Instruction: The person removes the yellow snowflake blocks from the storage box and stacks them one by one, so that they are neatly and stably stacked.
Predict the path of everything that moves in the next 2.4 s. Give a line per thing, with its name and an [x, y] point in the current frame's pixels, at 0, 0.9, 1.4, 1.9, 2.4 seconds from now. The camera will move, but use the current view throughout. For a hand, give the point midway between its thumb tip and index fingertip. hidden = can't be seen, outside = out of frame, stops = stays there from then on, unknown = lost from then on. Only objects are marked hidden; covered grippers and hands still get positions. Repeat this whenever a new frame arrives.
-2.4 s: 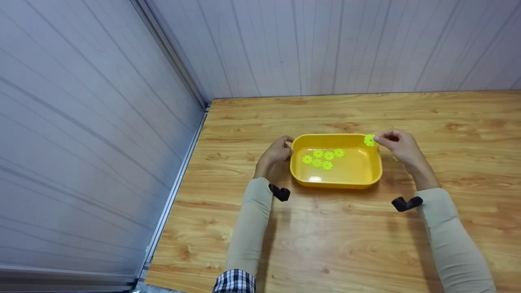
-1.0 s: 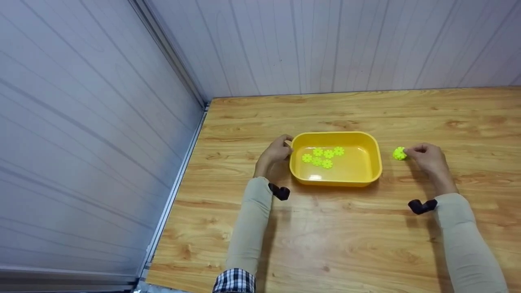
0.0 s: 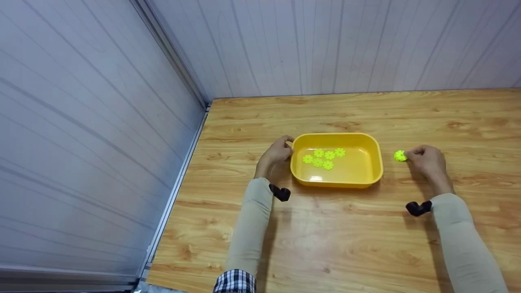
right hand: [404, 151] [407, 143] [394, 135] [372, 137] [351, 143]

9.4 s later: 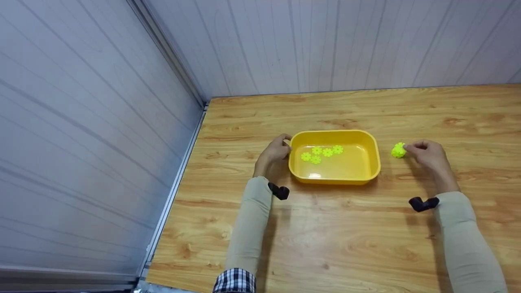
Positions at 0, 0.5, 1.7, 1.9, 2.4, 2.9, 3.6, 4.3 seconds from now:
right hand: [402, 145] [401, 148] [402, 147] [402, 148] [402, 147] [404, 142] [385, 130] [353, 133]

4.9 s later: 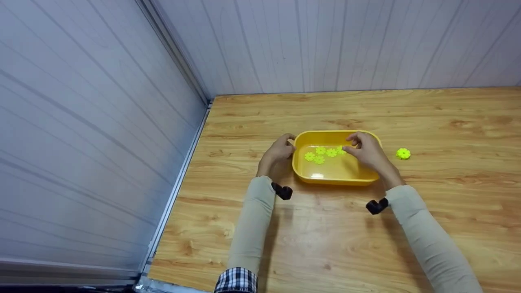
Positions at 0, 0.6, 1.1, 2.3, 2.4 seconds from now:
right hand: [342, 143] [339, 149] [342, 154] [344, 143] [345, 142]

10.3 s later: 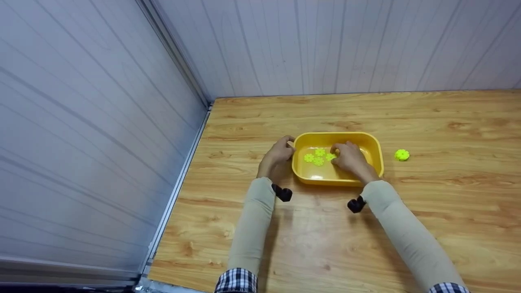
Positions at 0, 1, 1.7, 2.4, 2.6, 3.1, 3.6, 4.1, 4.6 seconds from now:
yellow snowflake block: [331, 156] [331, 153] [345, 140] [375, 137] [382, 139] [401, 146] [402, 151] stops
right hand: [329, 156] [333, 148] [349, 136] [379, 133] [386, 135] [402, 142] [405, 149] stops

